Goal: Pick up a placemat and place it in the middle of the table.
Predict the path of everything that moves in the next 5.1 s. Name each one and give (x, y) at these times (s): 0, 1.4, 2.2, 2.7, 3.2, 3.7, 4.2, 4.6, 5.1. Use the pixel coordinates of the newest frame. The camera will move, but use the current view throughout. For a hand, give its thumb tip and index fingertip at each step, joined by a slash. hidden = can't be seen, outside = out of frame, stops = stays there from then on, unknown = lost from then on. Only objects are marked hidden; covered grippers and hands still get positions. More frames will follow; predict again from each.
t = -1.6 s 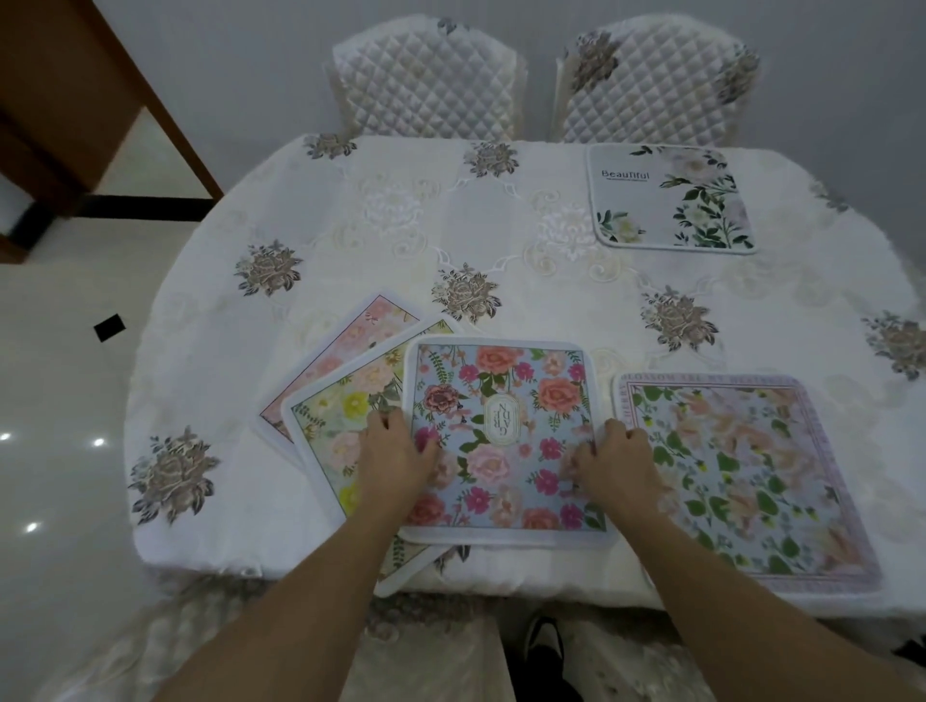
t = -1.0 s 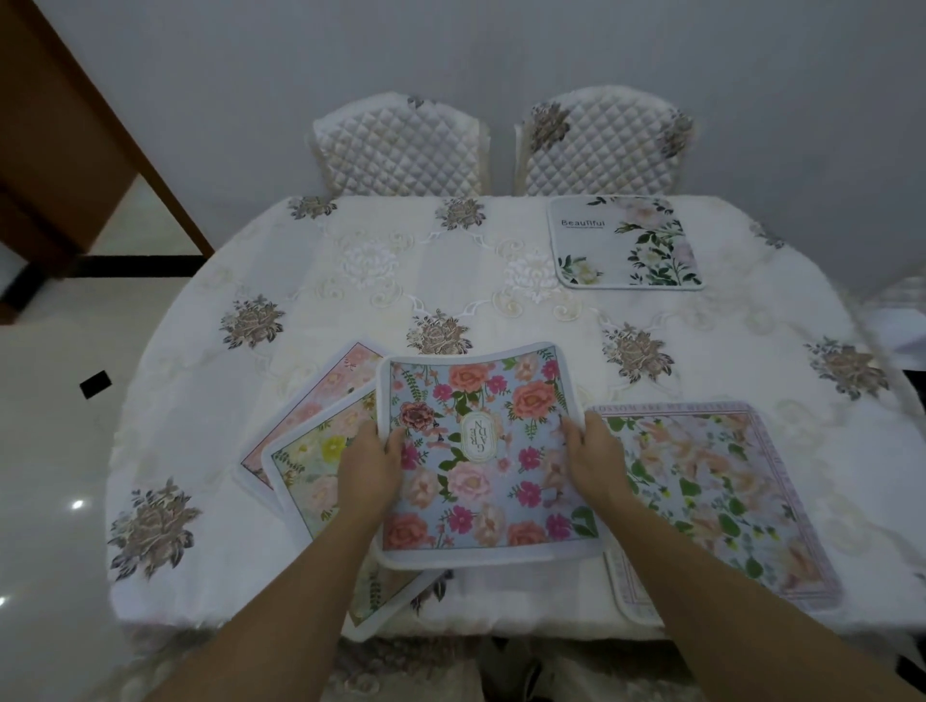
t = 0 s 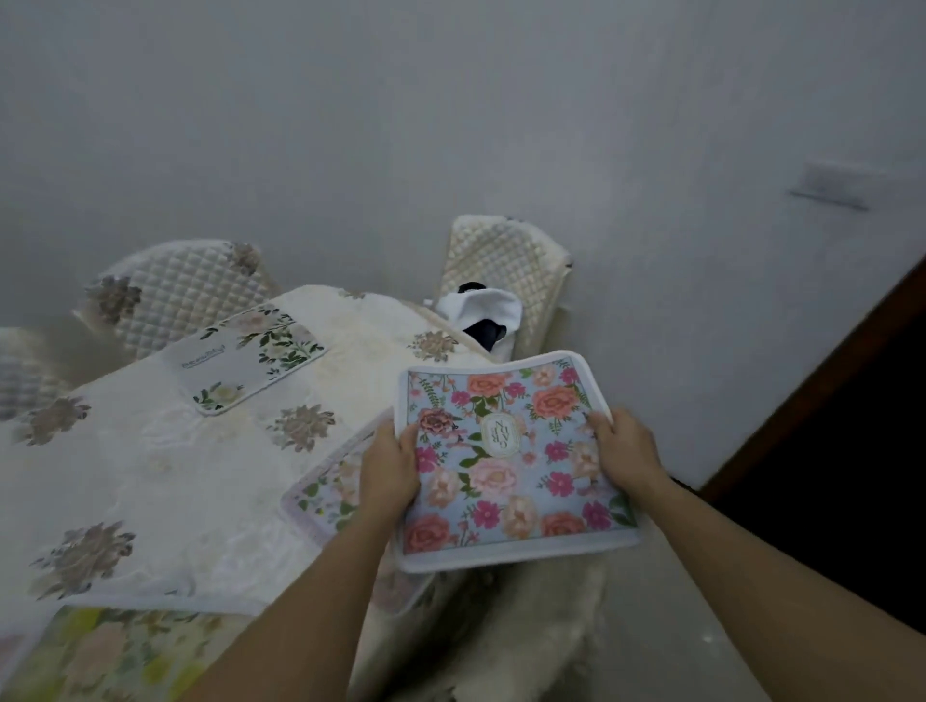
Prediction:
blue placemat with red and pink roses: (506, 453) (747, 338) (555, 288) (495, 297) (434, 320) (417, 335) stops
left hand: (413, 425)/(410, 445) (666, 322)/(661, 338) (497, 303)/(500, 315) (441, 327)/(453, 338) (379, 352)/(391, 363) (365, 366)/(366, 375) (363, 365)/(357, 373) (369, 366)/(365, 372) (369, 368)/(365, 375)
right hand: (594, 412)/(592, 429) (791, 334)/(788, 345) (574, 276)/(575, 285) (504, 285)/(507, 293) (451, 304)/(458, 312) (440, 316)/(447, 324) (438, 317)/(444, 322) (443, 318)/(451, 323) (441, 319)/(453, 324)

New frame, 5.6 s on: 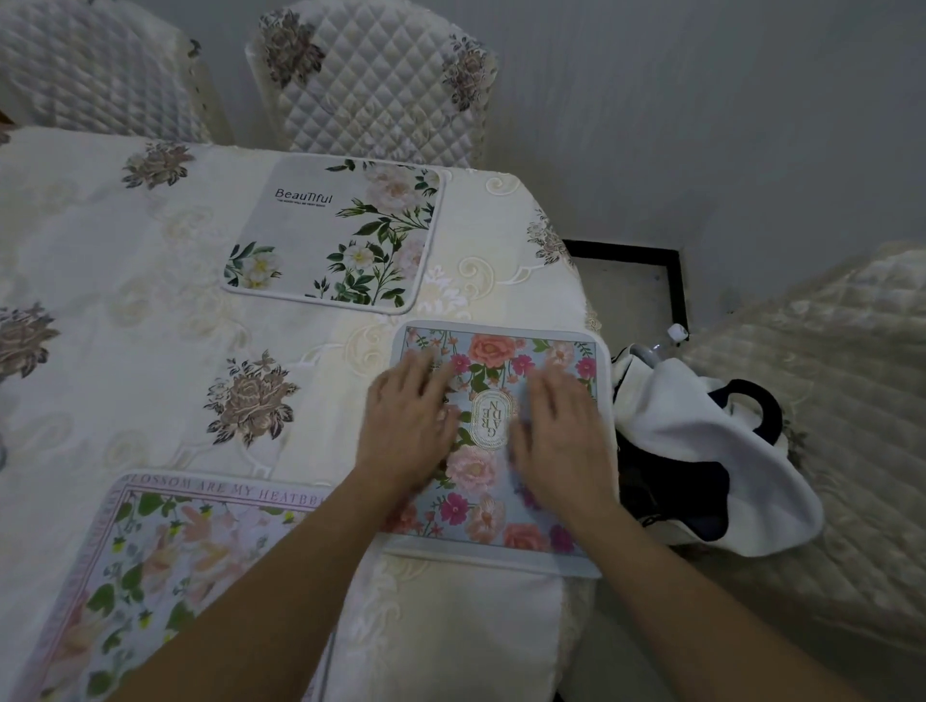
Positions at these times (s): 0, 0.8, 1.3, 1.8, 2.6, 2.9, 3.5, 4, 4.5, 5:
left hand: (453, 407)/(445, 362) (453, 424)/(437, 370) (481, 408)/(448, 324) (348, 535)/(293, 450) unknown
right hand: (520, 419)/(538, 377) (528, 434)/(559, 378) (545, 391)/(557, 325) (378, 506)/(376, 408) unknown

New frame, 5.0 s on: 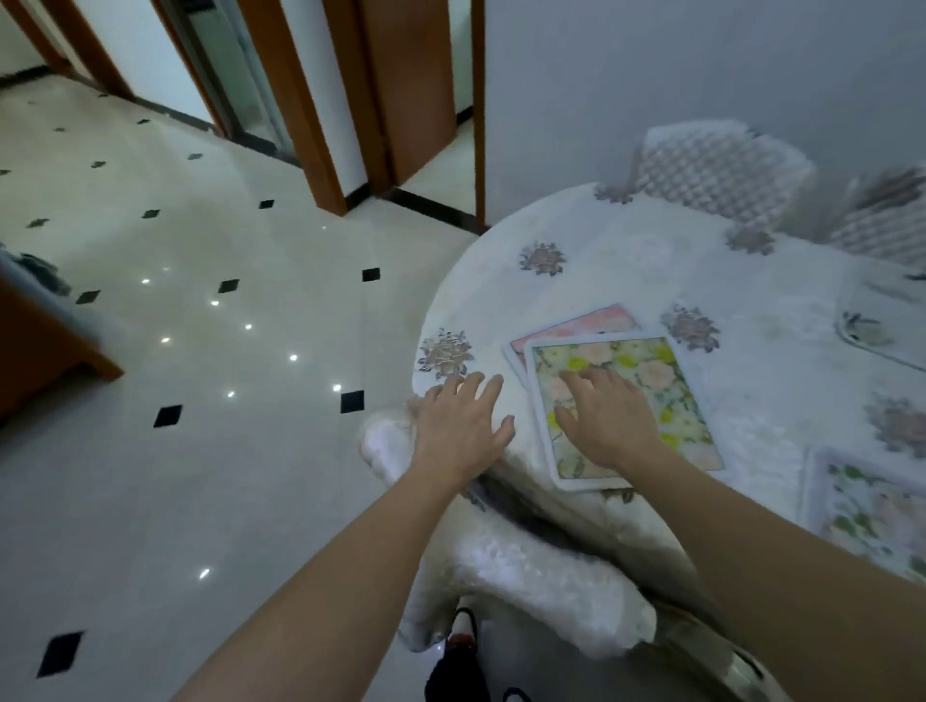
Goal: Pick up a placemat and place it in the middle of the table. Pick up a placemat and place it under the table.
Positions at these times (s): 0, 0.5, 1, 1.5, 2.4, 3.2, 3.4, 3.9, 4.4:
green placemat with yellow and peach flowers: (619, 400) (619, 400) (618, 410) (614, 411) (642, 338) (336, 338) (289, 325) (235, 273) (287, 205)
left hand: (507, 417)/(492, 383) (552, 381)/(543, 357) (570, 395)/(549, 370) (556, 371)/(552, 375) (559, 269)/(550, 295) (217, 320)/(229, 341) (172, 310)/(185, 329) (131, 251)/(141, 269) (214, 172)/(219, 188)
right hand: (559, 409)/(565, 378) (674, 399)/(692, 381) (693, 400)/(706, 392) (692, 388)/(693, 394) (771, 320)/(758, 351) (401, 280)/(408, 301) (341, 269)/(352, 287) (278, 226)/(290, 244) (329, 170)/(332, 188)

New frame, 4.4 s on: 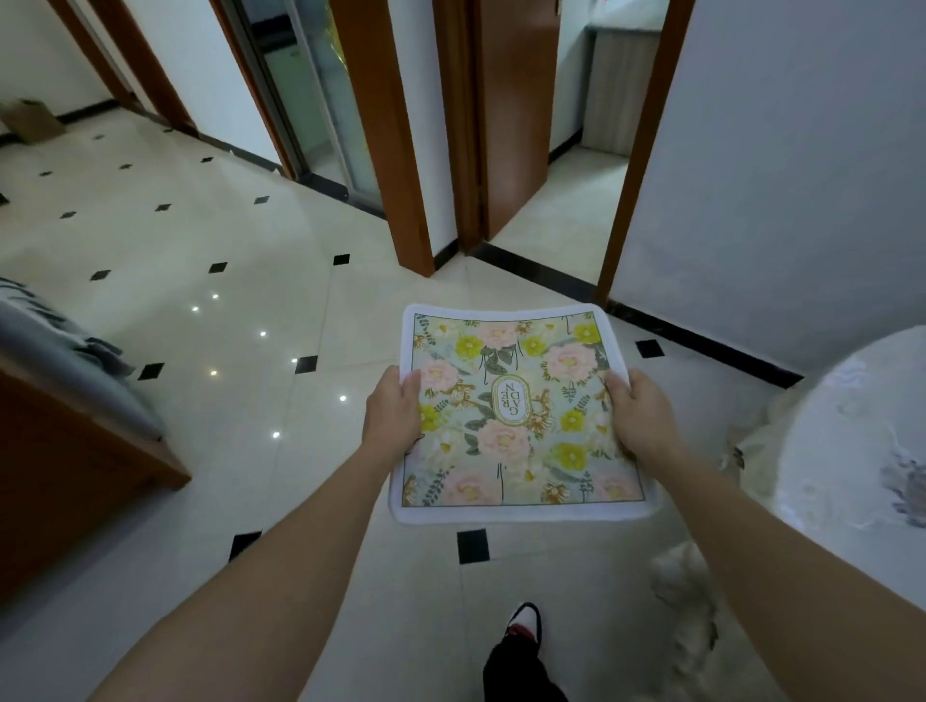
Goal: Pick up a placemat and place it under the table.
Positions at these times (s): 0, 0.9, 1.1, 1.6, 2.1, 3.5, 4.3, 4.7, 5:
green placemat with yellow and peach flowers: (514, 408) (646, 205) (669, 174) (770, 151) outside outside outside outside outside
left hand: (413, 371)/(415, 392) (592, 165)/(586, 181) (624, 133)/(617, 149) (735, 105)/(728, 123) outside outside outside outside outside
right hand: (611, 371)/(607, 395) (724, 195)/(714, 215) (746, 169)/(737, 190) (853, 155)/(839, 173) outside outside outside outside outside

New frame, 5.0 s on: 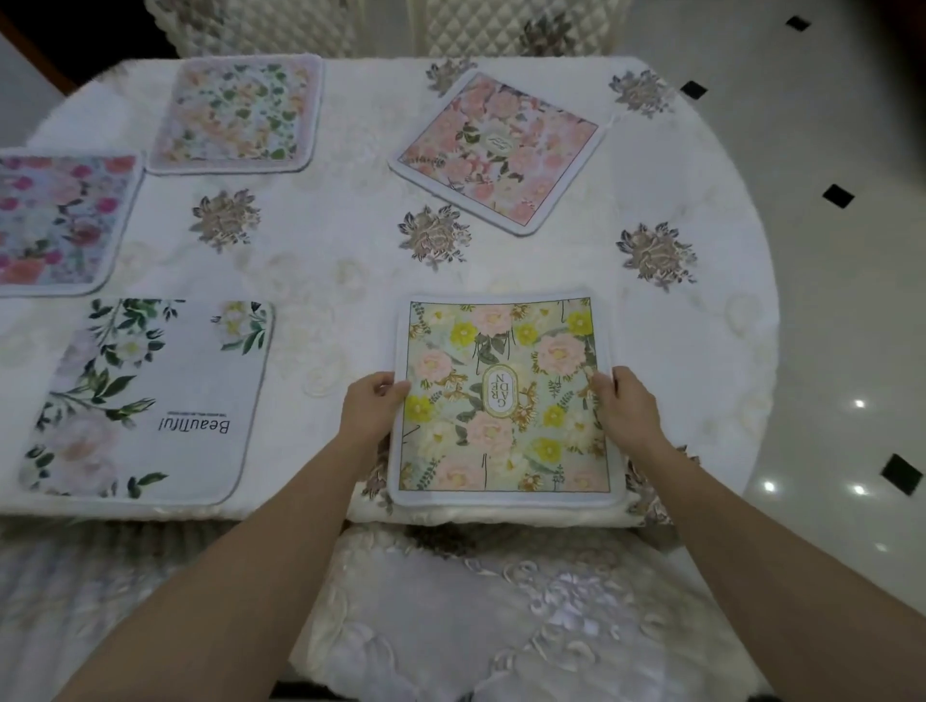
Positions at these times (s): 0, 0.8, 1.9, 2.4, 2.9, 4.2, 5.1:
left hand: (408, 385)/(408, 391) (410, 388)/(395, 386) (475, 402)/(456, 351) (509, 379)/(491, 322) (671, 423)/(662, 354) outside outside
right hand: (600, 374)/(604, 398) (600, 381)/(609, 404) (522, 396)/(560, 349) (551, 392)/(572, 344) (717, 438)/(740, 393) outside outside

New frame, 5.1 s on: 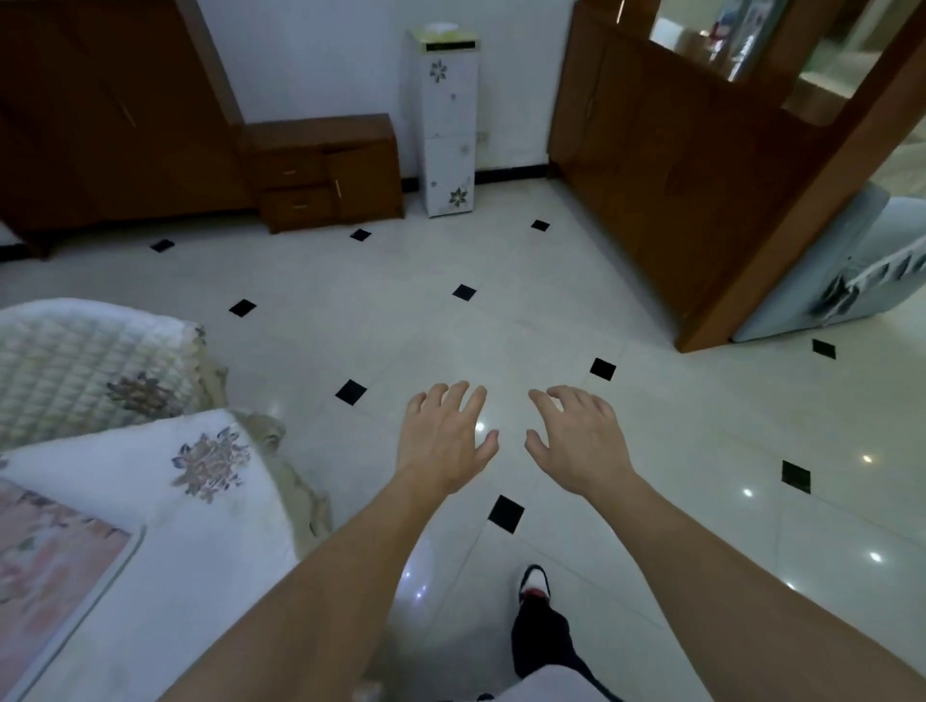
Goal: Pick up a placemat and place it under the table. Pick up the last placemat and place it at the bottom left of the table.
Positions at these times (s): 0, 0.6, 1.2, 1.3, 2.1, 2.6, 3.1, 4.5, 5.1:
pink floral placemat: (36, 586) (36, 586) (36, 586) (36, 586) (36, 586) (36, 586) (36, 586) outside outside
left hand: (492, 433)/(474, 394) (392, 250)/(372, 233) (284, 214)/(263, 207) (260, 204)/(239, 198) (67, 200)/(37, 201) outside outside outside/(4, 649) outside/(28, 562)
right hand: (532, 436)/(540, 400) (423, 253)/(421, 237) (306, 208)/(300, 195) (282, 197)/(276, 186) (80, 191)/(67, 185) outside outside outside outside

